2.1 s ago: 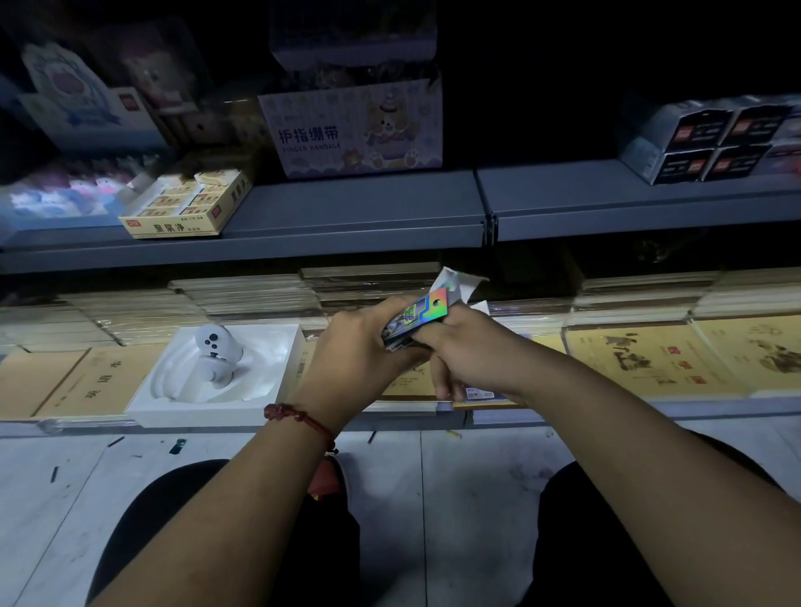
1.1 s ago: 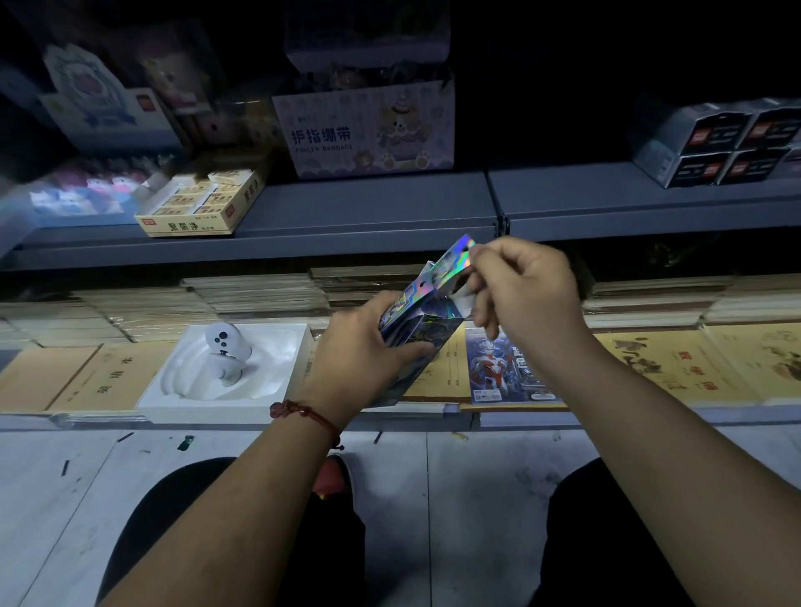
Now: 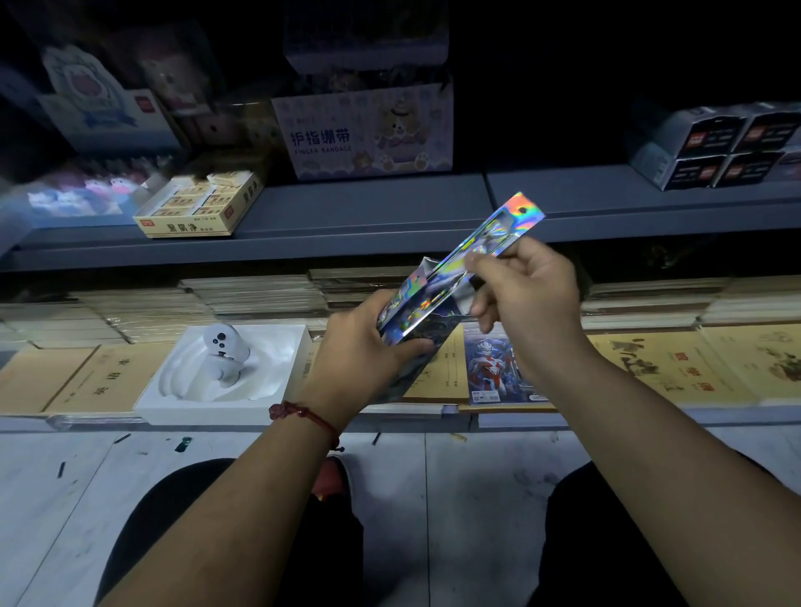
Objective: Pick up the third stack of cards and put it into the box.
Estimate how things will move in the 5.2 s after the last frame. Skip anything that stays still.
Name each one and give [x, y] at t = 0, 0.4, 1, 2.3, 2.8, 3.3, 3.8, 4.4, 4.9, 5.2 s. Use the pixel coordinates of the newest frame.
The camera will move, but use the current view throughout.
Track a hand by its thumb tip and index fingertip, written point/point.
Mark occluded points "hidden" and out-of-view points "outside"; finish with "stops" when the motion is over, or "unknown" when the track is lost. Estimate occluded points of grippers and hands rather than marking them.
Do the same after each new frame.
holographic blue carton: [416, 345] [410, 339] [410, 340] [428, 345] [439, 350] [423, 347] [430, 357] [434, 344] [424, 355] [420, 360]
long holographic foil packet: [461, 265] [521, 224] [511, 218] hidden hidden hidden hidden hidden hidden hidden
long holographic foil packet: hidden [387, 289] [389, 292] [424, 323] [432, 330] [418, 314] [420, 316] [423, 312] [422, 312] [415, 299]
left hand: [430, 343]/[410, 298] [424, 333]/[402, 297] [425, 333]/[403, 298] [449, 349]/[435, 313] [439, 360]/[439, 313] [433, 358]/[426, 321] [448, 364]/[440, 323] [449, 350]/[434, 317] [446, 356]/[429, 315] [445, 343]/[422, 314]
right hand: [471, 260]/[473, 265] [523, 224]/[529, 237] [511, 220]/[518, 226] [457, 316]/[437, 333] [442, 329]/[414, 348] [443, 318]/[453, 344] [448, 310]/[451, 328] [454, 317]/[464, 334] [457, 314]/[449, 330] [438, 274]/[441, 309]

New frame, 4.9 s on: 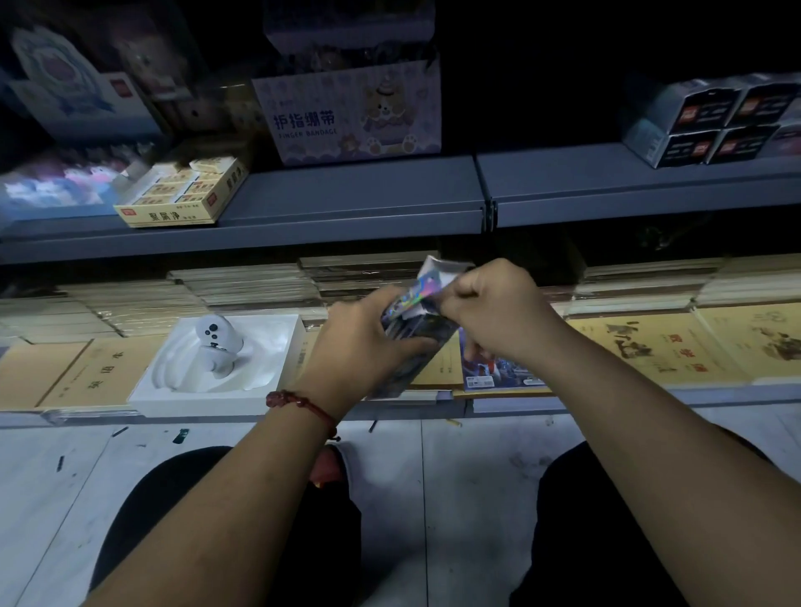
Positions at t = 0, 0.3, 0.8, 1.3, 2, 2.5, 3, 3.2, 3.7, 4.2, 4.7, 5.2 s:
holographic blue carton: [413, 340] [410, 346] [411, 342] [409, 344] [403, 330] [402, 318] [401, 321] [400, 322] [398, 322] [396, 323] [367, 322] [367, 294]
long holographic foil packet: [411, 298] [401, 284] [419, 268] [420, 273] [492, 219] [507, 197] [489, 196] [490, 197] [486, 194] [477, 197] [446, 210] [399, 242]
long holographic foil packet: hidden hidden hidden [418, 249] [372, 263] [368, 276] [361, 268] [360, 269] [360, 266] [356, 265] [335, 272] [346, 264]
left hand: [435, 341]/[418, 300] [434, 329]/[410, 299] [433, 326]/[407, 292] [430, 327]/[406, 292] [413, 313]/[388, 284] [409, 320]/[395, 278] [410, 309]/[390, 267] [409, 308]/[389, 267] [408, 309]/[388, 267] [407, 309]/[385, 268] [382, 322]/[360, 273] [378, 304]/[365, 263]
right hand: [446, 298]/[438, 315] [424, 258]/[427, 293] [428, 252]/[438, 285] [415, 261]/[419, 279] [507, 199]/[503, 219] [515, 180]/[513, 201] [495, 189]/[490, 211] [494, 188]/[491, 214] [489, 189]/[485, 214] [479, 195]/[476, 221] [433, 205]/[433, 229] [376, 256]/[397, 272]

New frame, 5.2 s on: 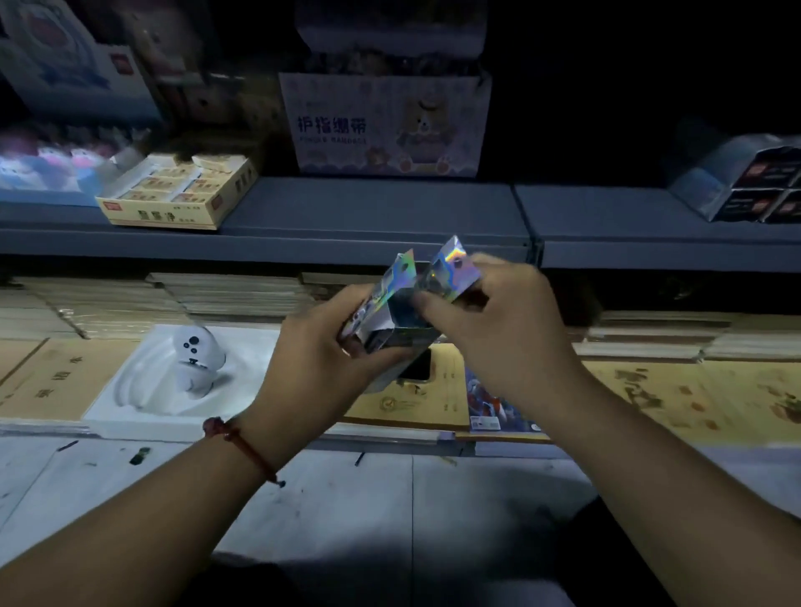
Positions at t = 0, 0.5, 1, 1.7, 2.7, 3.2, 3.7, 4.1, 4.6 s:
holographic blue carton: [400, 335] [417, 343] [433, 362] [442, 363] [438, 355] [440, 346] [430, 359] [424, 370] [431, 367]
long holographic foil packet: [443, 278] [456, 306] [469, 336] [469, 346] hidden hidden hidden hidden hidden
long holographic foil packet: [379, 298] [408, 317] [426, 332] [429, 343] [421, 350] [424, 341] [429, 321] [437, 316] [489, 295]
left hand: [415, 350]/[399, 297] [426, 363]/[410, 323] [443, 382]/[433, 341] [447, 381]/[449, 358] [439, 366]/[447, 351] [450, 354]/[446, 346] [456, 358]/[445, 327] [451, 352]/[446, 336] [450, 364]/[430, 339]
right hand: [416, 292]/[436, 311] [444, 305]/[450, 320] [460, 337]/[453, 344] [465, 381]/[462, 383] [434, 371]/[420, 361] [433, 349]/[430, 347] [435, 349]/[441, 336] [426, 330]/[444, 333] [493, 286]/[492, 310]

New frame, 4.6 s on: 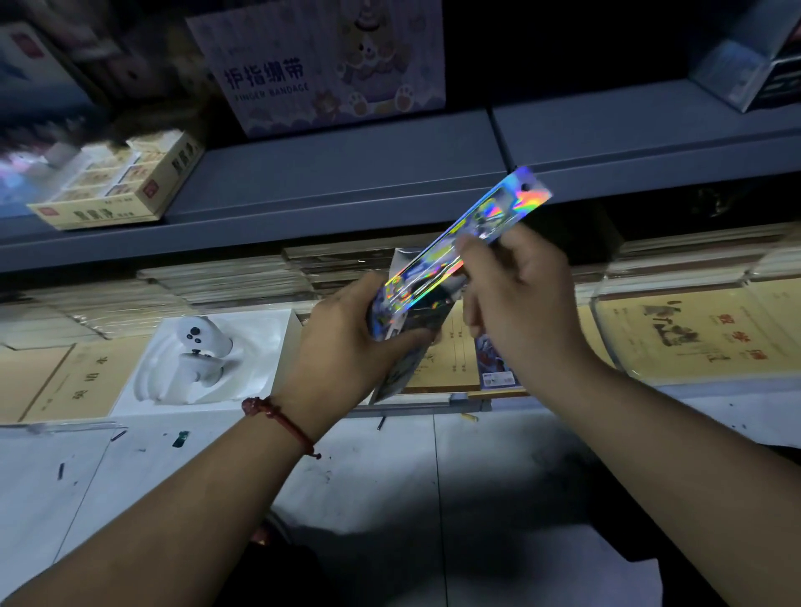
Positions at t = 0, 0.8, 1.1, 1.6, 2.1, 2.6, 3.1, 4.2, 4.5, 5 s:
holographic blue carton: [408, 338] [385, 339] [385, 339] [386, 331] [392, 319] [393, 324] [392, 330] [393, 329] [393, 331] [396, 338]
long holographic foil packet: [458, 250] [485, 220] [478, 218] [452, 248] [430, 279] [429, 301] [423, 309] [411, 326] [409, 330] hidden
left hand: [430, 332]/[403, 308] [405, 340]/[381, 300] [405, 336]/[383, 296] [402, 338]/[380, 296] [410, 337]/[396, 290] [409, 344]/[400, 298] [407, 349]/[404, 305] [388, 349]/[398, 297] [396, 350]/[400, 304] [400, 353]/[410, 301]
right hand: [463, 239]/[464, 267] [487, 220]/[482, 239] [475, 220]/[474, 248] [441, 257]/[448, 279] [414, 282]/[429, 303] [424, 294]/[430, 313] [417, 310]/[429, 341] [393, 352]/[390, 336] [385, 375]/[373, 346] [379, 386]/[363, 344]

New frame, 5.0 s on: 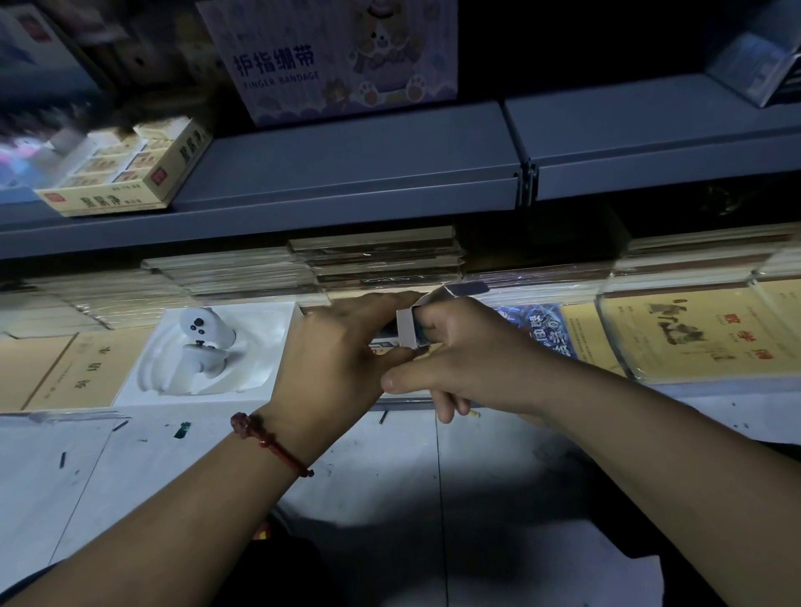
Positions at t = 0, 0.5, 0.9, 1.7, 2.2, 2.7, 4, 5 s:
holographic blue carton: [405, 330] [403, 311] [408, 350] [392, 308] [392, 301] [410, 322] [398, 347] [421, 369]
left hand: [408, 346]/[419, 294] [404, 331]/[422, 302] [412, 297]/[405, 290] [412, 310]/[391, 260] [413, 314]/[403, 270] [409, 338]/[421, 289] [420, 318]/[392, 276] [412, 306]/[401, 272]
right hand: [389, 378]/[372, 336] [380, 330]/[391, 328] [444, 267]/[459, 245] [431, 294]/[420, 267] [419, 309]/[402, 285] [401, 359]/[387, 335] [429, 290]/[433, 267] [443, 255]/[448, 237]

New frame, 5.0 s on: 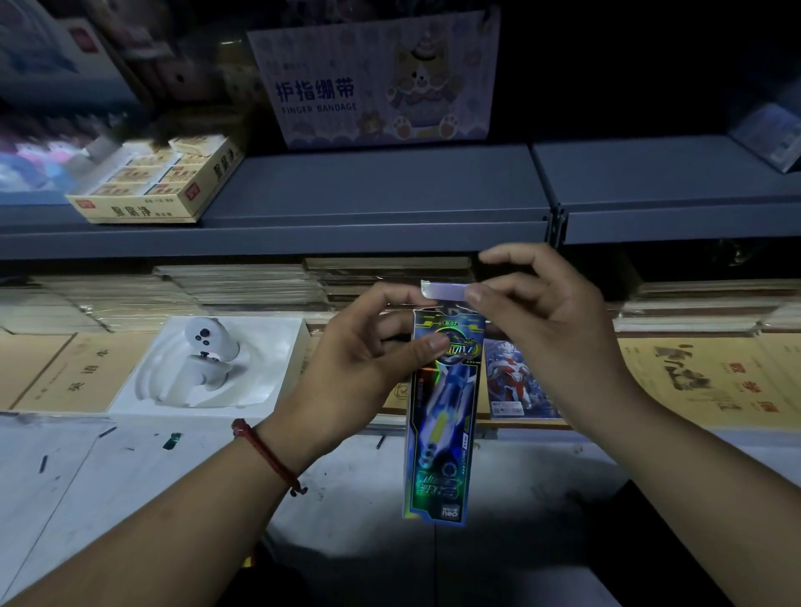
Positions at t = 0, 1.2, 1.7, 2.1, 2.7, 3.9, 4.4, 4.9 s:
holographic blue carton: [443, 407] [435, 408] [458, 374] [462, 363] [460, 353] [422, 358] [664, 186] outside
left hand: [439, 342]/[427, 306] [423, 331]/[424, 296] [408, 477]/[457, 325] [432, 458]/[465, 347] [418, 426]/[447, 327] [348, 299]/[314, 272] [730, 275]/[666, 160] outside
right hand: [472, 293]/[478, 275] [448, 321]/[439, 299] [500, 286]/[495, 284] [508, 285]/[502, 287] [512, 292]/[504, 295] [516, 409]/[487, 367] [703, 300]/[707, 224] outside

